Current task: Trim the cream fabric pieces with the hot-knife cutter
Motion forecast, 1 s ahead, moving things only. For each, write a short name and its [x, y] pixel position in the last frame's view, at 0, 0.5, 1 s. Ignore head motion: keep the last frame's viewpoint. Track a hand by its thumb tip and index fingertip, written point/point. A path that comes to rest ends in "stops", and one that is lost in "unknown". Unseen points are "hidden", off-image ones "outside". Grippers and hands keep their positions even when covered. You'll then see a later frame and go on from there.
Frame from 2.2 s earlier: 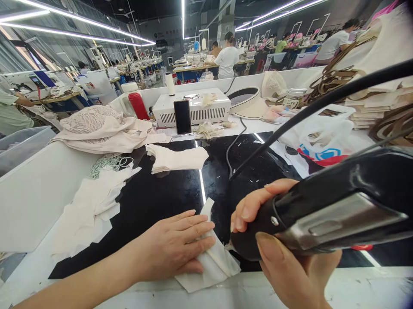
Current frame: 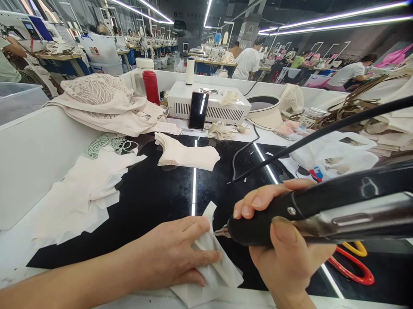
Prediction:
black hot-knife cutter: [329, 210] [320, 191] [365, 178]
cream fabric piece: [210, 262] [209, 261] [199, 259]
left hand: [207, 288]/[220, 255] [207, 287]/[220, 254] [207, 243]/[210, 237]
right hand: [272, 212]/[290, 189] [256, 193]/[274, 178] [309, 204]/[295, 182]

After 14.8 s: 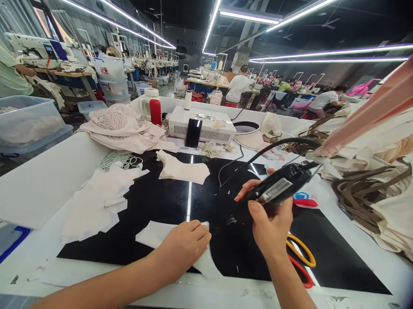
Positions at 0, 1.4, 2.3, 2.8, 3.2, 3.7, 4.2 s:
black hot-knife cutter: [274, 189] [254, 194] [254, 193] [258, 193] [261, 192] [256, 194] [257, 195]
cream fabric piece: [177, 241] [177, 246] [175, 250] stops
left hand: [202, 241]/[205, 245] [207, 243]/[207, 239] [203, 248]/[208, 240] stops
right hand: [247, 195]/[263, 176] [234, 201]/[238, 179] [230, 202]/[234, 183] [233, 200]/[238, 181] [236, 200]/[240, 182] [230, 199]/[236, 184] [230, 200]/[234, 183]

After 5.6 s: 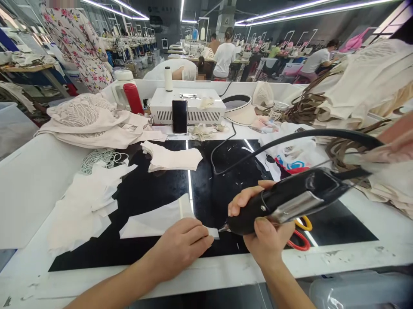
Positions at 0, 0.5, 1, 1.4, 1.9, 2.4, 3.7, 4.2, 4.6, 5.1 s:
black hot-knife cutter: [287, 202] [276, 198] [267, 196] [261, 196] [265, 194] [267, 195] [279, 206] [274, 201] [260, 194] [270, 198]
left hand: [210, 240]/[212, 239] [213, 235]/[213, 237] [209, 231]/[210, 238] [207, 230]/[208, 239] [204, 229]/[208, 238] [205, 230]/[209, 239] [196, 229]/[198, 233] stops
right hand: [253, 213]/[260, 186] [244, 211]/[252, 187] [232, 208]/[246, 196] [227, 209]/[243, 197] [229, 208]/[244, 196] [233, 208]/[249, 196] [248, 220]/[252, 195] [244, 212]/[249, 188] [230, 204]/[238, 184] [239, 207]/[247, 186]

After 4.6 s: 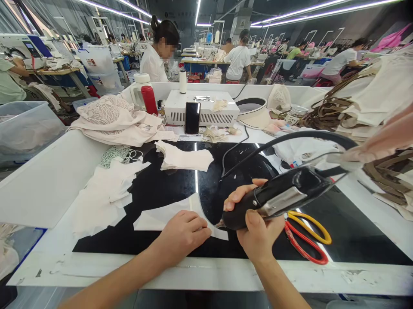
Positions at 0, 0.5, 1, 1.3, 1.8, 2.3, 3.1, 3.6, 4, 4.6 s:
black hot-knife cutter: [276, 197] [288, 202] [286, 209] [278, 210] [293, 213] [297, 211] [285, 195] [277, 185] [254, 174] [240, 174]
cream fabric piece: [177, 215] [178, 216] [178, 215] [178, 215] [178, 215] [178, 214] [186, 214] [190, 237] [187, 236] [183, 240]
left hand: [208, 230]/[210, 233] [207, 230]/[209, 234] [206, 229]/[209, 234] [206, 230]/[209, 233] [208, 230]/[209, 234] [193, 223]/[198, 222] [176, 219]/[181, 216] [193, 216]/[194, 212] [194, 225]/[197, 213] [192, 229]/[196, 212]
right hand: [244, 205]/[253, 186] [254, 209]/[262, 189] [253, 217]/[259, 193] [247, 214]/[254, 195] [257, 219]/[266, 197] [261, 219]/[270, 194] [254, 203]/[265, 183] [247, 193]/[255, 180] [229, 182]/[238, 174] [217, 184]/[225, 177]

